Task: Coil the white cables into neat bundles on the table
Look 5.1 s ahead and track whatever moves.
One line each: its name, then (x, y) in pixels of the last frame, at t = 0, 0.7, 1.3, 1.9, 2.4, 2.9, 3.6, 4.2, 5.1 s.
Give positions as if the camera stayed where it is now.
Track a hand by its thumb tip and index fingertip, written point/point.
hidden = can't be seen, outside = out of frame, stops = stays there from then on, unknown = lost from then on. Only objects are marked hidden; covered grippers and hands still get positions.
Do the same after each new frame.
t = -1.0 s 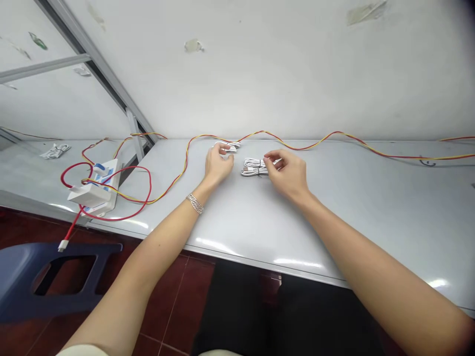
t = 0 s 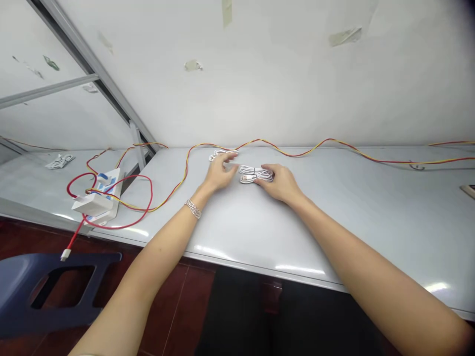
coiled white cable: (256, 176) (252, 173) (247, 166) (251, 168) (253, 167) (256, 175) (255, 169) stops
black twist tie: (255, 176) (253, 175) (254, 171) (254, 167) (254, 166) (254, 167) (254, 169) hidden hidden
left hand: (238, 168)/(238, 156) (243, 176)/(240, 172) (250, 169)/(246, 166) (250, 168)/(246, 163) (250, 168)/(248, 168) unknown
right hand: (256, 180)/(260, 167) (263, 176)/(262, 169) (254, 173)/(256, 167) (253, 173)/(255, 171) (255, 173)/(258, 171) (256, 179)/(256, 175) (258, 173)/(261, 171) (257, 168)/(263, 168) (252, 170)/(259, 166)

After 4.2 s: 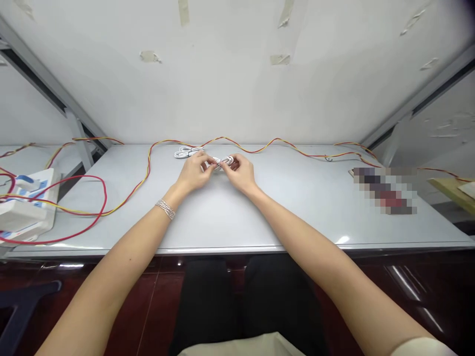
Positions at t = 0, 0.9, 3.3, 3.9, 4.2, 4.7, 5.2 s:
coiled white cable: (222, 162) (221, 163) (216, 161) (215, 167) (216, 168) (214, 168) (213, 170)
right hand: (221, 163)/(226, 163) (217, 165)/(223, 162) (216, 165)/(220, 162) (214, 166)/(219, 167) (215, 165)/(222, 169) (211, 168)/(219, 169) (211, 175)/(209, 168)

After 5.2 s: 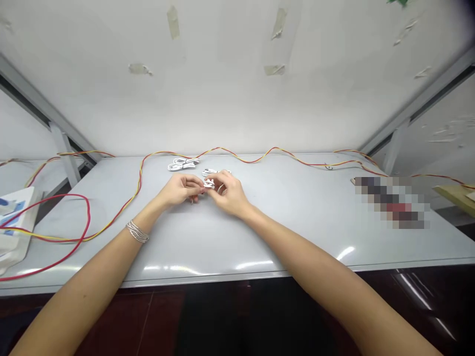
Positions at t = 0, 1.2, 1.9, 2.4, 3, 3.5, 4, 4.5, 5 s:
left hand: (209, 192)/(205, 190) (208, 193)/(204, 188) (209, 196)/(206, 196) (210, 195)/(205, 192) (211, 192)/(206, 193) (211, 192)/(206, 188) (209, 189)/(199, 178) (210, 191)/(203, 191) (211, 189)/(204, 187)
right hand: (206, 190)/(205, 182) (211, 189)/(206, 176) (211, 194)/(214, 190) (208, 192)/(211, 184) (208, 190)/(211, 187) (207, 189)/(211, 186) (205, 188)/(216, 190) stops

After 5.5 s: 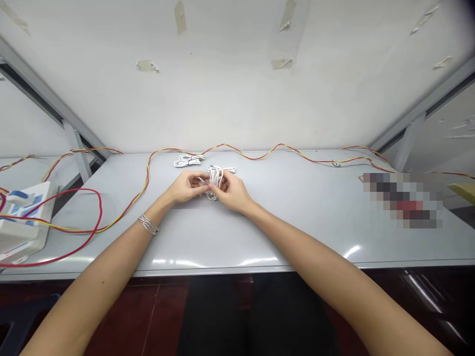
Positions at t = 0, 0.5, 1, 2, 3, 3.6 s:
coiled white cable: (215, 182) (214, 182) (218, 176) (214, 175) (205, 168) (211, 173)
black twist tie: hidden (205, 205) (205, 205) (205, 205) (208, 197) (218, 175)
left hand: (213, 189)/(212, 182) (214, 191)/(213, 187) (217, 185)/(219, 185) (214, 180)/(209, 187) (207, 173)/(201, 183) (219, 179)/(217, 186)
right hand: (210, 186)/(216, 183) (206, 187)/(210, 177) (211, 179)/(219, 173) (211, 179)/(214, 177) (219, 198)/(217, 201) (216, 172)/(222, 176)

